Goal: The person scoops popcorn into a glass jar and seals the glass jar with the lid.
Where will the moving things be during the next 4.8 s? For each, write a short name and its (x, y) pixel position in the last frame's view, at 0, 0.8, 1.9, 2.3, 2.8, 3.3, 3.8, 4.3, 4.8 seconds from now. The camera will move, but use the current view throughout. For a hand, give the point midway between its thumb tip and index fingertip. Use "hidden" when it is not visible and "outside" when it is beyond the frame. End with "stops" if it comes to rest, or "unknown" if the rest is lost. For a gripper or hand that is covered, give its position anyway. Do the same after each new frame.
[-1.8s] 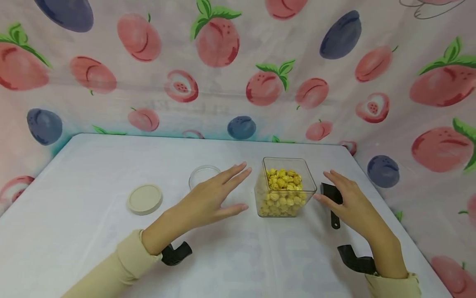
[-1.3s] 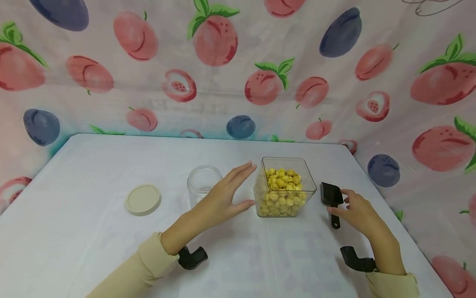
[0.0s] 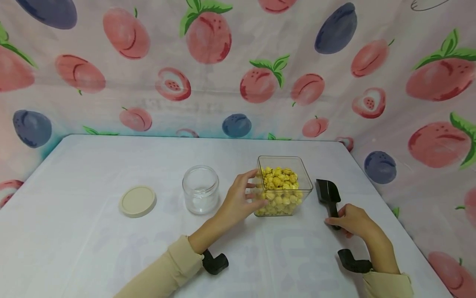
black plastic scoop: (330, 199) (330, 198) (336, 161) (337, 151) (335, 158) (316, 161) (314, 163) (307, 163) (308, 160)
right hand: (334, 220) (337, 216) (350, 174) (357, 158) (351, 153) (325, 156) (328, 154) (316, 156) (320, 154)

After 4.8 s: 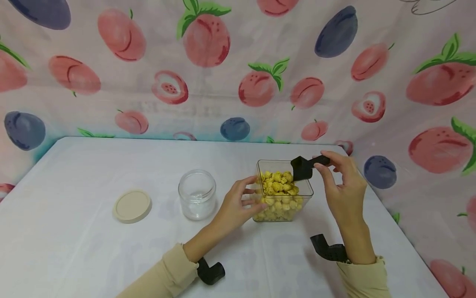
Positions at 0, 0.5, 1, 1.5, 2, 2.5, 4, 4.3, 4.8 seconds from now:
black plastic scoop: (308, 166) (306, 169) (298, 173) (300, 173) (302, 171) (306, 173) (288, 173) stops
right hand: (320, 159) (315, 162) (304, 168) (308, 167) (314, 161) (328, 157) (313, 163) (309, 165) (310, 166)

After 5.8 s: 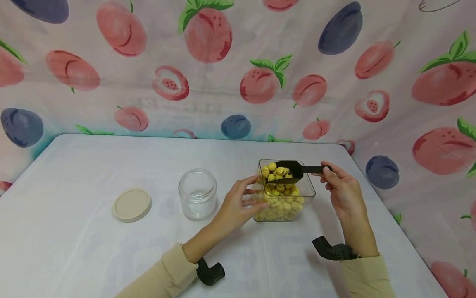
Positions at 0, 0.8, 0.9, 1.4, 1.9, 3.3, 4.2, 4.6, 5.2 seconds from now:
black plastic scoop: (299, 171) (295, 171) (296, 170) (300, 167) (299, 164) (262, 170) (244, 171) (237, 171) (234, 175)
scoopful of yellow popcorn: (277, 173) (277, 173) (277, 172) (280, 168) (279, 166) (241, 172) (222, 173) (217, 173) (214, 179)
left hand: (264, 189) (264, 189) (264, 189) (264, 190) (263, 187) (196, 173) (189, 186) stops
right hand: (323, 165) (318, 165) (319, 165) (324, 165) (326, 162) (295, 170) (275, 168) (267, 167) (262, 170)

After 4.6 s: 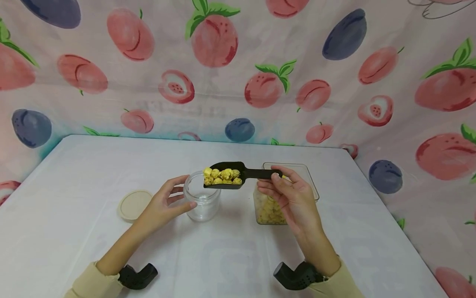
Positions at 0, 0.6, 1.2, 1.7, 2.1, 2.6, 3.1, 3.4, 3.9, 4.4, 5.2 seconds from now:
black plastic scoop: (242, 174) (239, 178) (241, 179) (242, 179) (241, 178) (245, 177) (277, 165) (303, 161) (320, 161) (325, 164) (308, 172)
scoopful of yellow popcorn: (222, 176) (220, 182) (213, 186) (204, 205) stops
left hand: (195, 189) (195, 190) (196, 190) (195, 190) (195, 189) (194, 190) (194, 189) (191, 184) (216, 194) (252, 204) (269, 192)
right hand: (273, 170) (267, 174) (268, 175) (267, 172) (267, 173) (270, 171) (310, 158) (337, 154) (357, 154) (358, 154) (328, 160)

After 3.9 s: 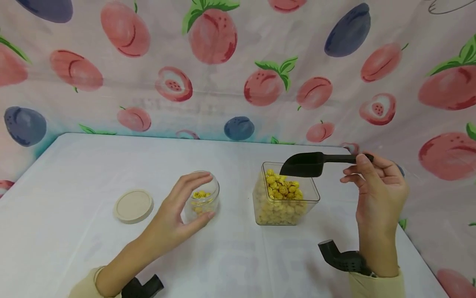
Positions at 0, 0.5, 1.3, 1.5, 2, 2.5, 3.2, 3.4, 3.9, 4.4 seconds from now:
black plastic scoop: (322, 161) (326, 165) (309, 173) (307, 174) (303, 176) (303, 173) (303, 173) (300, 173) (302, 172) (294, 175)
left hand: (215, 195) (252, 206) (268, 193) stops
right hand: (361, 155) (361, 154) (330, 161) (327, 161) (318, 165) (323, 161) (327, 162) (323, 162) (327, 161) (318, 164)

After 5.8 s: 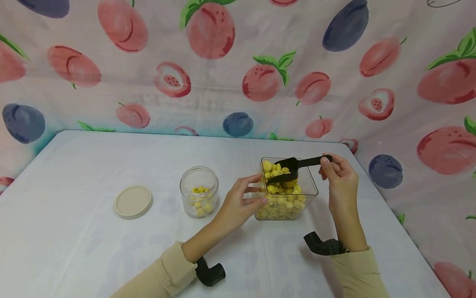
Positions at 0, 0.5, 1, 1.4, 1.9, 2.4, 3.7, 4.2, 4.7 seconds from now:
scoopful of yellow popcorn: (275, 171) (276, 172) (274, 174) (276, 173) (278, 170) (275, 169) (277, 167) (282, 165) (282, 163)
right hand: (323, 156) (320, 157) (312, 160) (317, 159) (323, 160) (319, 159) (320, 159) (325, 158) (329, 157)

